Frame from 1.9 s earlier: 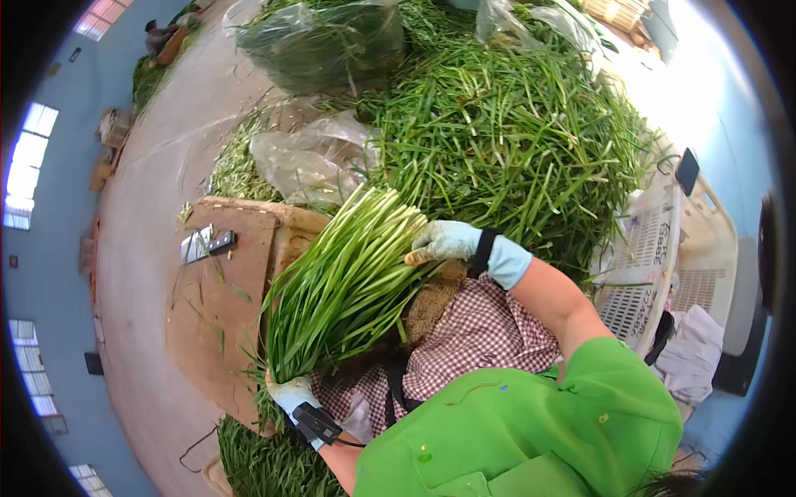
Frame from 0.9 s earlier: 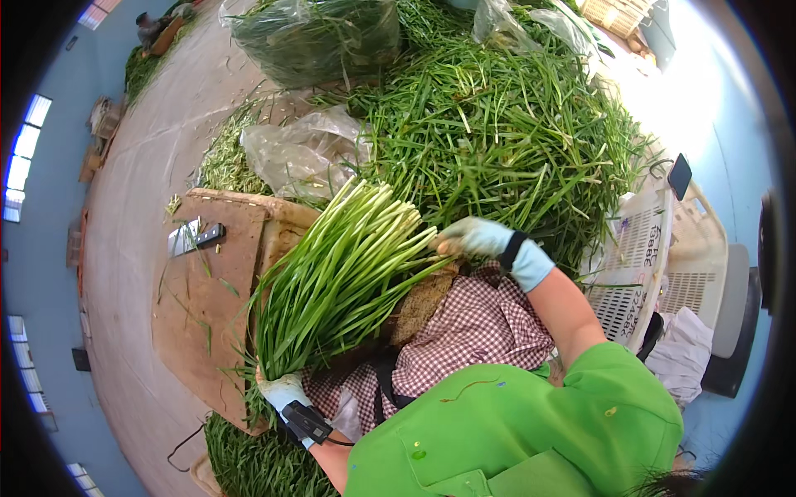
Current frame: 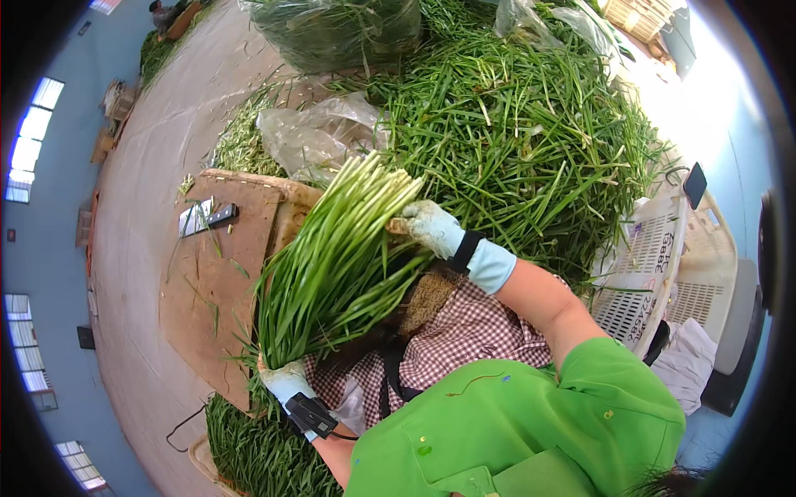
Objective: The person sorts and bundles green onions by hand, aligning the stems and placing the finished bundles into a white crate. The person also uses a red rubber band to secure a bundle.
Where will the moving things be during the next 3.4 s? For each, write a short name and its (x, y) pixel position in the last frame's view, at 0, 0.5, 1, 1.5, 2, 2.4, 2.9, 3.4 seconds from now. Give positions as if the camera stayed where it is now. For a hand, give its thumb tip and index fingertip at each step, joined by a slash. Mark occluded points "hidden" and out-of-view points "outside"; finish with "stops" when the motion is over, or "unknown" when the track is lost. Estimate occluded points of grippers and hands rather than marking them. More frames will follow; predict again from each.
right hand: (390, 228)/(384, 222) (382, 273)/(384, 269) (454, 216)/(454, 215) (496, 173)/(490, 177) (390, 275)/(400, 281) (487, 220)/(484, 232) (409, 308)/(412, 316) (422, 181)/(420, 152)

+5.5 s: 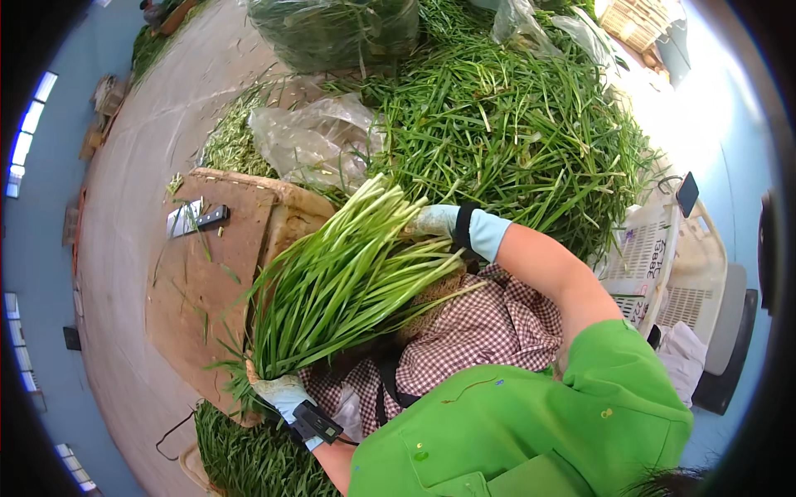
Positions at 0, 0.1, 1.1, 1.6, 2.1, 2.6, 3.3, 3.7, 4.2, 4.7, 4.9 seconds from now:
bunch of green onions: (338, 283) (336, 284) (326, 293) (331, 298) (338, 300) (339, 305) (334, 295) (335, 297) (336, 297) (340, 302) (336, 305)
left hand: (248, 363)/(250, 347) (246, 365)/(247, 349) (207, 323)/(205, 325) (243, 347)/(236, 347) (238, 352)/(238, 355) (243, 358)/(233, 358) (241, 348)/(232, 352) (237, 356)/(226, 347) (233, 359)/(221, 347) (243, 353)/(231, 362) (239, 359)/(235, 383)
right hand: (397, 226)/(389, 231) (401, 225)/(392, 228) (522, 170)/(512, 161) (407, 222)/(369, 215) (439, 211)/(425, 193) (496, 135)/(496, 133) (505, 181)/(496, 165) (459, 219)/(446, 222) (459, 257)/(455, 231) (459, 191)/(452, 162) (416, 237)/(413, 219)

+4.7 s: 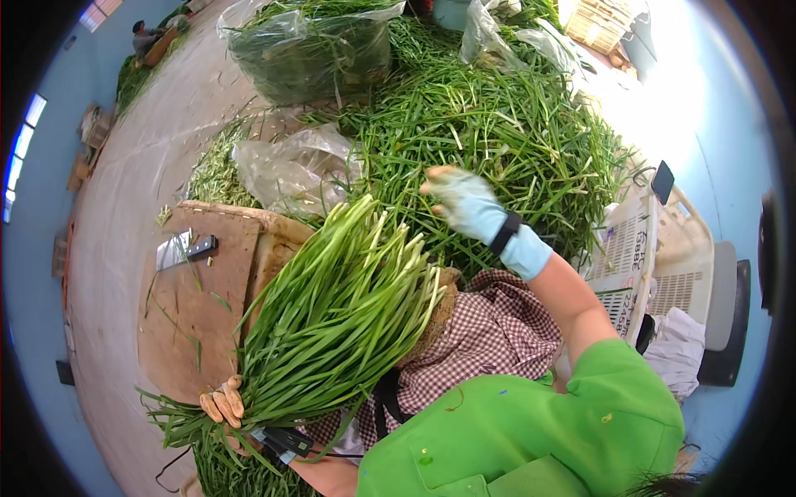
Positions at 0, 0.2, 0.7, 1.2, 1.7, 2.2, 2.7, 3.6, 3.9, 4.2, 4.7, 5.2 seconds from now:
left hand: (237, 381)/(226, 389) (233, 387)/(231, 409) (236, 393)/(223, 387) (242, 385)/(225, 381) (240, 398)/(221, 394) (233, 387)/(238, 418) (239, 388)/(226, 396) (235, 388)/(223, 393) (233, 386)/(224, 392) (241, 386)/(228, 387) (243, 389)/(231, 389) (237, 377)/(229, 380)
right hand: (437, 209)/(428, 182) (399, 257)/(395, 240) (419, 207)/(415, 203) (445, 178)/(454, 174) (459, 164)/(466, 167) (418, 285)/(413, 279) (397, 261)/(396, 256) (431, 289)/(422, 278) (412, 252)/(411, 252) (431, 261)/(422, 256) (437, 234)/(431, 225) (346, 240)/(329, 227)

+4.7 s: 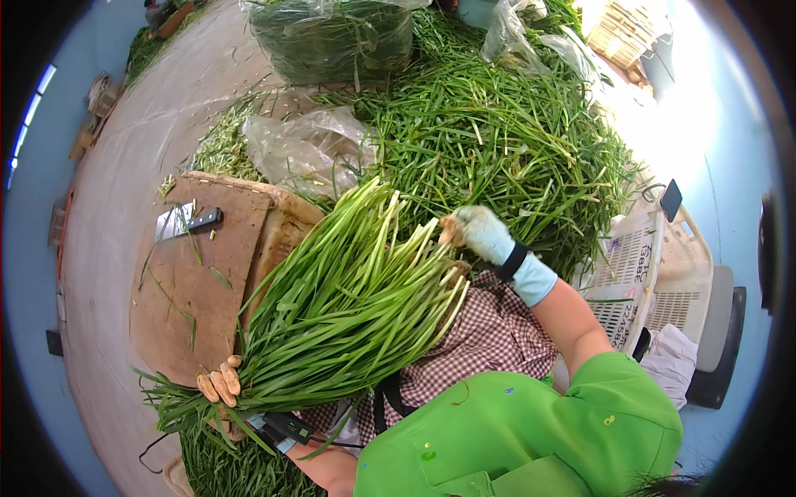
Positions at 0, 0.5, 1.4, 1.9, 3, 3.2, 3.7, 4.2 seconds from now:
bunch of green onions: (338, 313) (329, 320) (326, 318) (318, 323) (338, 336) stops
left hand: (237, 370)/(225, 371) (233, 359)/(225, 361) (220, 355)/(224, 350) (172, 368)/(172, 401) (239, 380)/(217, 372) (232, 376)/(213, 375) (224, 377)/(218, 378) (231, 377)/(204, 375)
right hand: (451, 225)/(446, 216) (360, 223)/(344, 208) (357, 237)/(365, 223) (431, 187)/(425, 163) (432, 231)/(434, 232) (464, 170)/(470, 164) (434, 193)/(436, 186) (380, 230)/(377, 221)

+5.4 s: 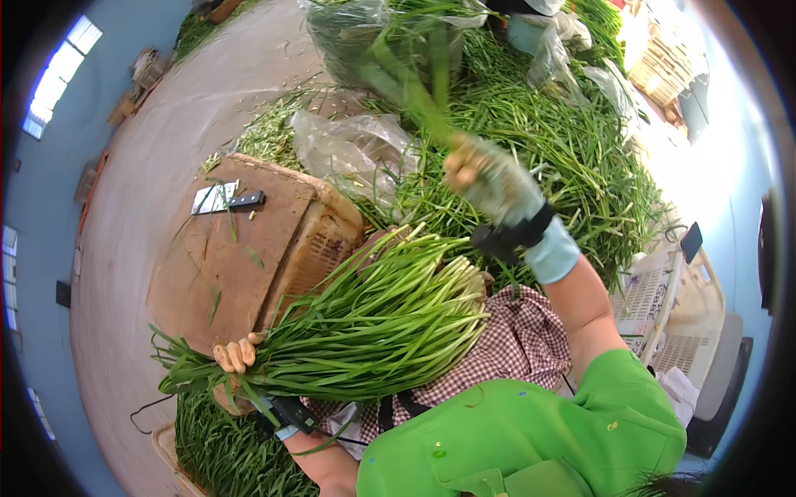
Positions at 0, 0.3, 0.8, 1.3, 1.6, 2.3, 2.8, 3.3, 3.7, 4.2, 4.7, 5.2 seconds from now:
bunch of green onions: (361, 328) (345, 342) (365, 334) (360, 337) (359, 338) (360, 336) (358, 338) (357, 343) (342, 326) (459, 151) (361, 209) (344, 298)
left hand: (235, 353)/(237, 353) (222, 352)/(218, 320) (248, 341)/(248, 346) (247, 349)/(239, 354) (246, 349)/(240, 353) (256, 347)/(246, 357) (246, 350)/(239, 356) (239, 352)/(234, 359) (234, 309)/(233, 303) outside (170, 309)/(159, 274) (239, 362)/(240, 347)
right hand: (477, 148)/(455, 143) (401, 289)/(387, 295) (446, 240)/(441, 231) (401, 249)/(397, 237) (398, 239)/(394, 233) (410, 184)/(404, 180) (384, 228)/(379, 227) (374, 234)/(373, 231) (393, 251)/(366, 167) (453, 101)/(399, 31) (612, 115)/(592, 103) (476, 267)/(478, 253)

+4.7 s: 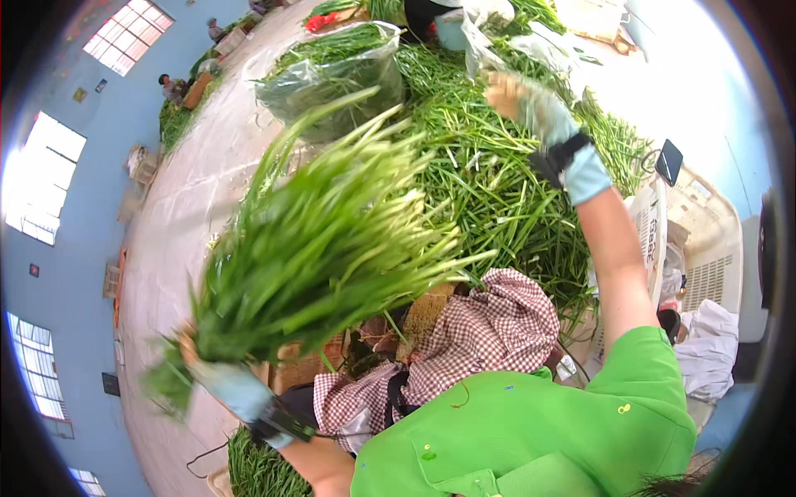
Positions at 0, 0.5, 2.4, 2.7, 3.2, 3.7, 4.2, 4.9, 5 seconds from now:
bunch of green onions: (311, 248) (346, 325) stops
left hand: (191, 343)/(182, 323) (267, 394)/(266, 382) (279, 399)/(275, 388) (288, 397)/(275, 385) (282, 400)/(274, 388) (284, 399)/(276, 387) (278, 398)/(275, 386) (287, 399)/(275, 386) (288, 401)/(277, 389)
right hand: (505, 80)/(487, 79) (439, 267)/(443, 255) (399, 293)/(406, 293) (432, 226)/(430, 233) (487, 195)/(494, 187) (422, 272)/(425, 285) (423, 278)/(426, 281) (429, 252)/(427, 256) (420, 256)/(421, 262)

